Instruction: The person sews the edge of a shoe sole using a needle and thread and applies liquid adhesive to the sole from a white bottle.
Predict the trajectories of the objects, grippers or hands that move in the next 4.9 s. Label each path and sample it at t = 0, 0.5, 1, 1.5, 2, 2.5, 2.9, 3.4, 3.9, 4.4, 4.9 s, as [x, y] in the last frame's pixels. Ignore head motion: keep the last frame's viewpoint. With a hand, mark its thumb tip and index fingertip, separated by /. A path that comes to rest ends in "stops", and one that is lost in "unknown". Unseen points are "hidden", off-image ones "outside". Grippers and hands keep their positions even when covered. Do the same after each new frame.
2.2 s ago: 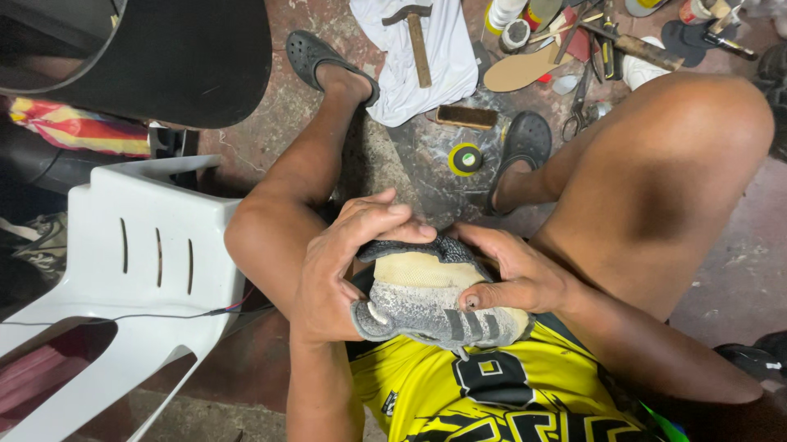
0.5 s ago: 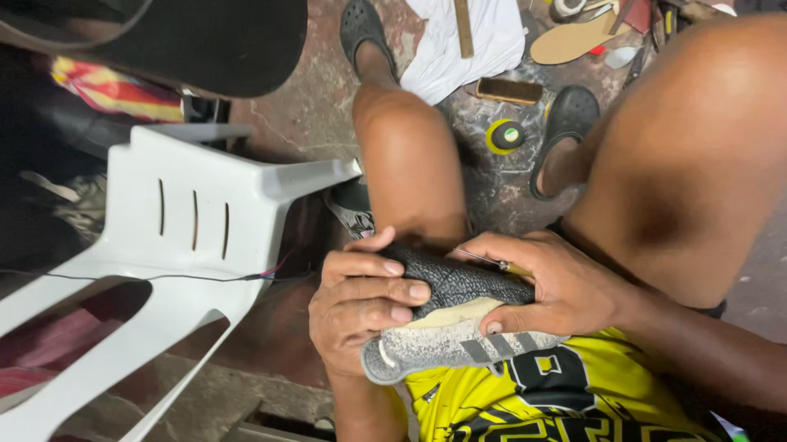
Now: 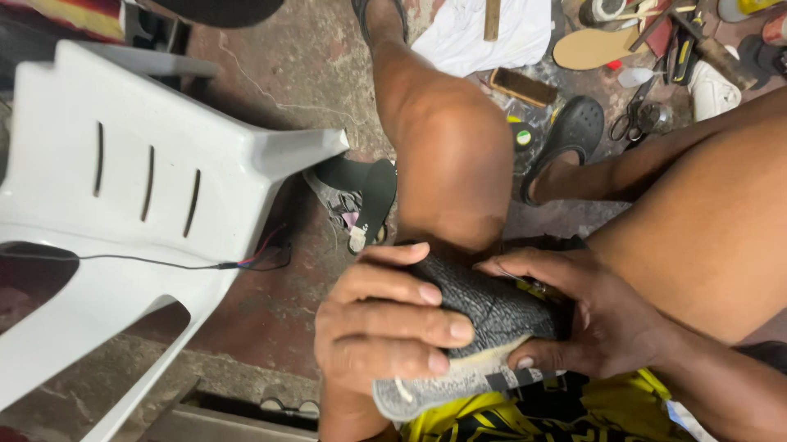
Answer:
gray knit sneaker with black sole: [473, 331] [495, 330] [506, 337] [489, 335] [487, 334] [483, 332] [498, 336] [502, 325] [499, 316] [525, 303] [526, 279]
sewing awl with wooden handle: [526, 285] [554, 287] [604, 320] hidden hidden hidden hidden hidden hidden [658, 240] hidden
left hand: [451, 369]/[439, 361] [494, 358]/[489, 353] [486, 382]/[478, 380] [486, 389]/[472, 387] [486, 389]/[480, 378] [500, 365]/[484, 362] [504, 362]/[499, 339] [511, 345]/[511, 315] [509, 304]/[512, 271] [538, 290]/[566, 257] [514, 264]/[548, 242]
right hand: [511, 368]/[486, 273] [531, 340]/[502, 269] [605, 311]/[576, 288] [565, 361]/[531, 335] [578, 373]/[535, 336] [573, 371]/[527, 320] [614, 331]/[554, 300] [586, 300]/[570, 284] [589, 266]/[552, 262] [645, 253]/[610, 245] [661, 243]/[609, 237]

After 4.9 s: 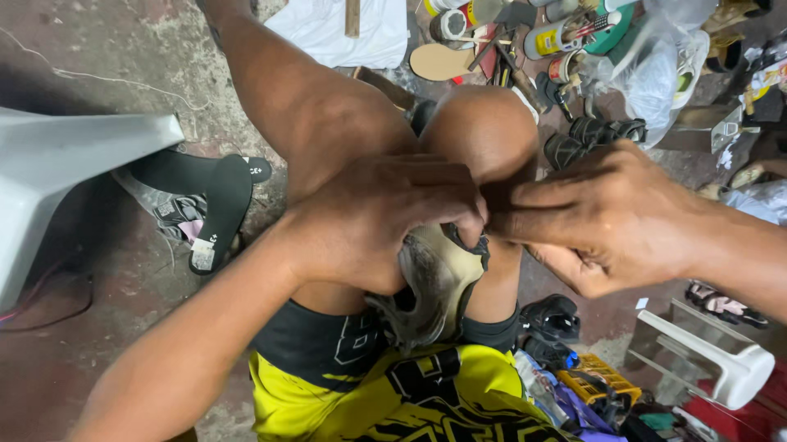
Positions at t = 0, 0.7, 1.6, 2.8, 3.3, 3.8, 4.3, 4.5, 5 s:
gray knit sneaker with black sole: [430, 280] [429, 276] [465, 265] [454, 267] [439, 255] [435, 255] [457, 262] [457, 262] [447, 257]
left hand: [413, 261]/[458, 241] [428, 257]/[459, 231] [397, 256]/[390, 237] [414, 249]/[417, 257] [412, 237]/[436, 234] [414, 239]/[439, 235] [428, 244]/[419, 260] [432, 241]/[422, 259] [426, 236]/[426, 238]
right hand: [539, 233]/[498, 227] [536, 239]/[498, 224] [545, 205]/[559, 199] [530, 229]/[539, 219] [544, 226]/[525, 218] [540, 220]/[518, 210] [524, 235]/[544, 220] [523, 230]/[545, 210] [517, 211]/[592, 187]

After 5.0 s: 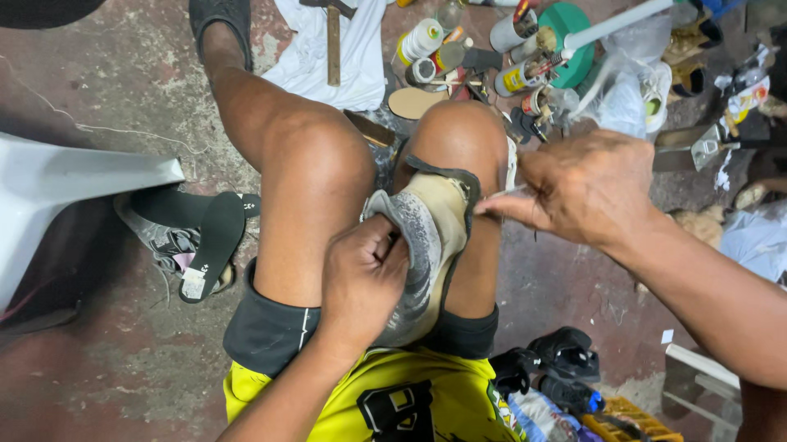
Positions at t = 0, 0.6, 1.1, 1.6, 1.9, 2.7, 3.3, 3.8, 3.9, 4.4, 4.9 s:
gray knit sneaker with black sole: [425, 252] [415, 247] [423, 271] [402, 250] [397, 256] stops
sewing awl with wooden handle: [523, 190] hidden hidden [477, 211] [460, 208] [481, 216] [468, 206] [546, 216] [538, 208] [463, 218] [478, 209]
black sewing thread: hidden [465, 195] [475, 200] [438, 199] [414, 198] [414, 199] [412, 199] [501, 241] [495, 241] [426, 199] [424, 201]
left hand: [407, 234]/[407, 236] [408, 241]/[394, 211] [472, 206]/[470, 197] [424, 204]/[428, 188] [404, 215]/[408, 170] [389, 202]/[412, 159] [382, 196]/[401, 158] [447, 212]/[490, 166] [439, 208]/[480, 160] [414, 201]/[440, 167] [408, 205]/[439, 171]
right hand: [485, 213]/[547, 189] [487, 214]/[553, 191] [478, 239]/[511, 202] [442, 207]/[441, 181] [435, 207]/[439, 193] [454, 211]/[453, 201] [439, 220]/[441, 216] [546, 250]/[529, 245] [519, 222]/[511, 228] [435, 214]/[445, 203] [457, 216]/[452, 208]

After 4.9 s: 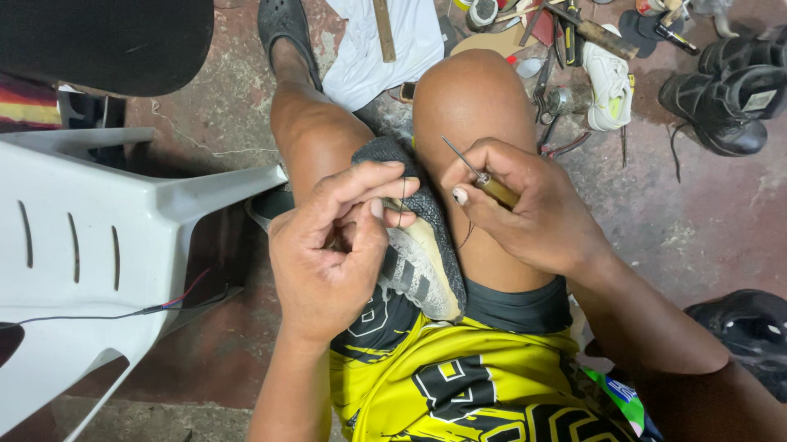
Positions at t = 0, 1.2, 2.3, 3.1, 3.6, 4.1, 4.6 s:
gray knit sneaker with black sole: [418, 246] [418, 246] [418, 246] [418, 246] [420, 233] [429, 230] [416, 232]
sewing awl with wooden handle: [488, 184] [472, 196] [493, 145] [475, 194] [474, 161] [490, 149] [469, 155]
black sewing thread: [405, 194] [404, 180] [438, 186] [460, 164] [472, 152] [340, 223] [363, 237]
left hand: [371, 206]/[389, 167] [384, 192]/[396, 148] [440, 222]/[419, 94] [370, 224]/[360, 179] [392, 229]/[388, 225] [279, 217]/[296, 245] [355, 231]/[319, 253]
right hand: [463, 197]/[458, 189] [435, 215]/[431, 188] [461, 146]/[474, 141] [464, 199]/[442, 164] [416, 205]/[425, 135] [436, 193]/[448, 127] [419, 203]/[427, 141]

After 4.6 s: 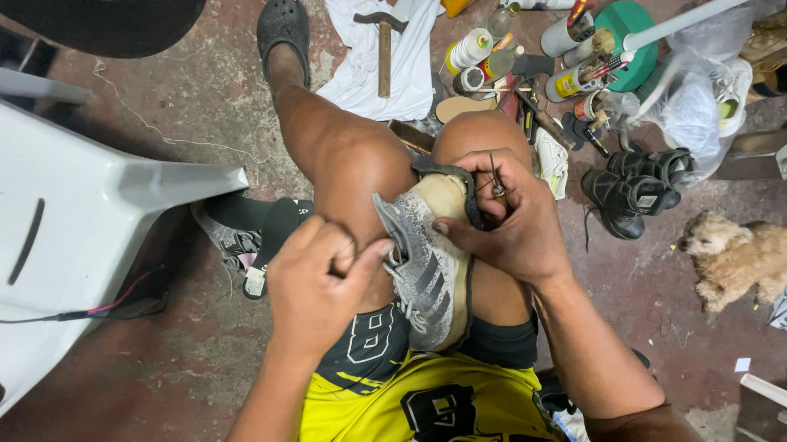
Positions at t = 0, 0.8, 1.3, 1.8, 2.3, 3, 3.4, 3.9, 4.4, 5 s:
gray knit sneaker with black sole: [430, 255] [432, 248] [433, 251] [424, 247] [435, 241] [441, 248] [441, 250] [425, 249] [426, 238] [420, 262]
sewing awl with wooden handle: [498, 190] [509, 202] [521, 208] [521, 207] [507, 193] [545, 213] [547, 194] [525, 178] [524, 199] [523, 221]
black sewing thread: [384, 254] hidden hidden [349, 257] [401, 238] [479, 209] [471, 202] [334, 215] [393, 256] [330, 239]
left hand: [375, 247]/[334, 265] [379, 239]/[356, 222] [383, 248]/[367, 226] [379, 245]/[356, 238] [382, 245]/[365, 231] [394, 251]/[375, 262] [332, 237]/[344, 255] [381, 235]/[376, 232] [381, 242]/[356, 267] [346, 263]/[347, 247]
right hand: [441, 227]/[458, 171] [453, 242]/[489, 141] [503, 230]/[478, 179] [491, 232]/[470, 148] [472, 208]/[475, 195] [503, 221]/[503, 223] [518, 194]/[506, 207] [501, 189]/[495, 208] [479, 188]/[478, 201] [523, 175]/[515, 189]

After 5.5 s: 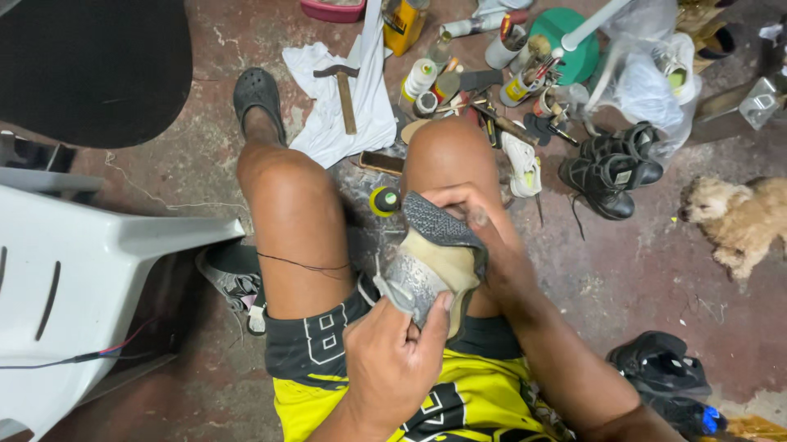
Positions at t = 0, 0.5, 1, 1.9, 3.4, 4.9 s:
gray knit sneaker with black sole: [430, 260] [441, 294] [412, 294] [346, 254] [387, 219] [376, 176]
white glue bottle: [463, 133] [463, 133] [463, 133] [463, 133] [492, 145] [456, 154]
left hand: [446, 302]/[435, 295] [405, 378]/[357, 322] [397, 308]/[402, 183] [328, 248]/[313, 161] [389, 210]/[353, 135] [382, 179]/[319, 93]
right hand: [472, 211]/[433, 206] [486, 292]/[427, 229] [455, 250]/[391, 243] [576, 224]/[558, 220] [486, 144]/[488, 140] [431, 171]/[458, 122]

